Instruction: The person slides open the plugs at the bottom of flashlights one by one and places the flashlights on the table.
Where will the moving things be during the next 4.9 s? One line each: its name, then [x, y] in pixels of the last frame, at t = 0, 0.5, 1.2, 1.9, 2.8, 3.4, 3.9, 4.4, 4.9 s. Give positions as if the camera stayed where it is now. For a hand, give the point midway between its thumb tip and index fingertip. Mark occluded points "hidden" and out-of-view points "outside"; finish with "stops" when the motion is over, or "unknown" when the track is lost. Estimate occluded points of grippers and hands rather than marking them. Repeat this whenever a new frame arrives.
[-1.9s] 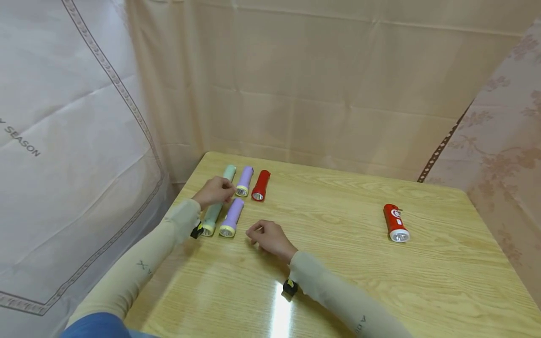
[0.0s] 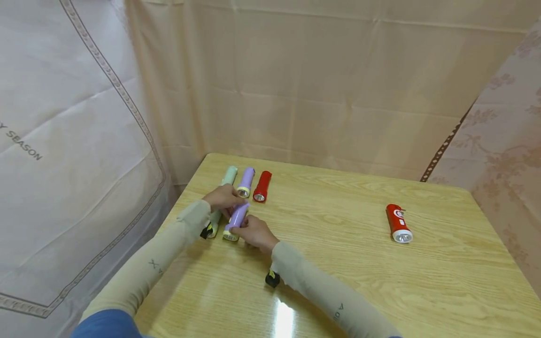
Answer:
purple flashlight with yellow rim: [237, 220] [238, 219] [237, 219] [247, 219] [262, 221] [277, 223] [285, 227] [294, 231] [300, 232]
left hand: [246, 205] [243, 201] [242, 200] [252, 202] [267, 203] [280, 205] [287, 206] [296, 210] [301, 211]
right hand: [235, 230] [236, 232] [237, 231] [247, 231] [263, 233] [277, 236] [285, 238] [294, 242] [300, 243]

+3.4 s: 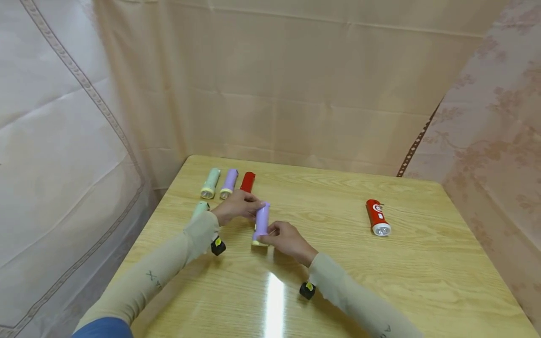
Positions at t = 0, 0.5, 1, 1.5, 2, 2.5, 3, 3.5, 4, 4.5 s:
purple flashlight with yellow rim: [262, 223] [269, 226] [278, 228] [284, 229] [287, 231] [288, 230] [291, 231] [293, 236] stops
left hand: [265, 206] [272, 206] [281, 209] [286, 210] [289, 212] [289, 211] [293, 214] [296, 224] stops
right hand: [262, 236] [270, 238] [280, 242] [286, 242] [288, 244] [288, 242] [291, 243] [289, 241] [290, 245] [290, 246]

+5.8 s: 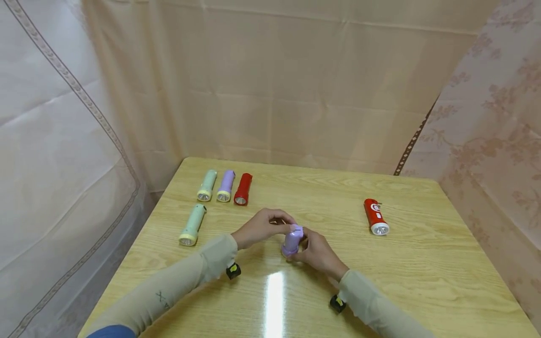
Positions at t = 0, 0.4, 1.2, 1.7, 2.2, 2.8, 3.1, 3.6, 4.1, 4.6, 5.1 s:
purple flashlight with yellow rim: [292, 241] [293, 241] [292, 242] [292, 242] [293, 242] [292, 240] [291, 237] [289, 233] stops
left hand: [296, 227] [297, 228] [299, 229] [299, 228] [298, 229] [295, 232] [294, 224] [290, 215] stops

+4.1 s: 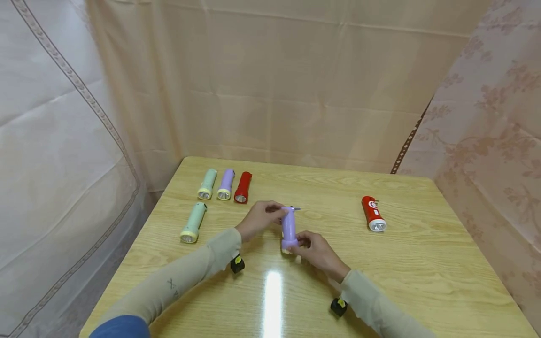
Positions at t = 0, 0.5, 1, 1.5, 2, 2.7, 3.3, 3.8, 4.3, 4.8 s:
purple flashlight with yellow rim: [288, 229] [288, 228] [289, 228] [295, 225] [302, 221] [314, 218] [326, 214] [331, 213] [338, 212] [342, 209]
left hand: [289, 210] [287, 210] [288, 209] [294, 207] [302, 204] [314, 201] [326, 197] [332, 197] [339, 196] [341, 193]
right hand: [290, 244] [290, 243] [292, 242] [298, 239] [306, 234] [317, 231] [329, 227] [334, 225] [340, 224] [344, 220]

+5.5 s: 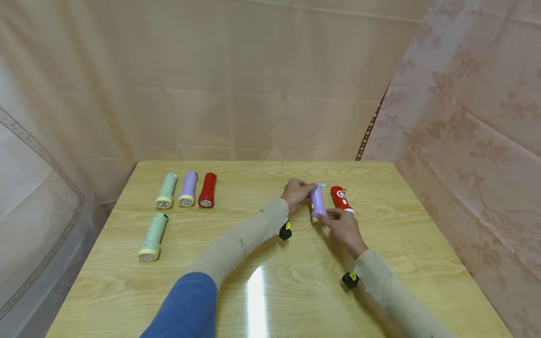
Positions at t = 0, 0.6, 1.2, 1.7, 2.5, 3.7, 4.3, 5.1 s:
left hand: [316, 187] [318, 186] [318, 186] [318, 187] [316, 190] [300, 196] [285, 201] [271, 214]
right hand: [320, 214] [324, 213] [325, 210] [324, 210] [326, 210] [320, 207] [305, 210] [287, 219]

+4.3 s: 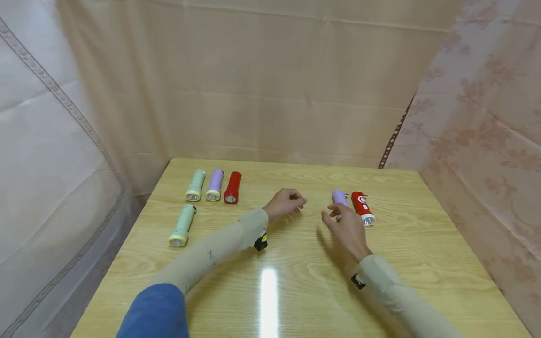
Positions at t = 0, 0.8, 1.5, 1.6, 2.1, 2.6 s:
left hand: [307, 202] [293, 212] [285, 215] [282, 216] [269, 212] [243, 202]
right hand: [326, 211] [308, 218] [298, 225] [297, 226] [286, 225] [271, 228]

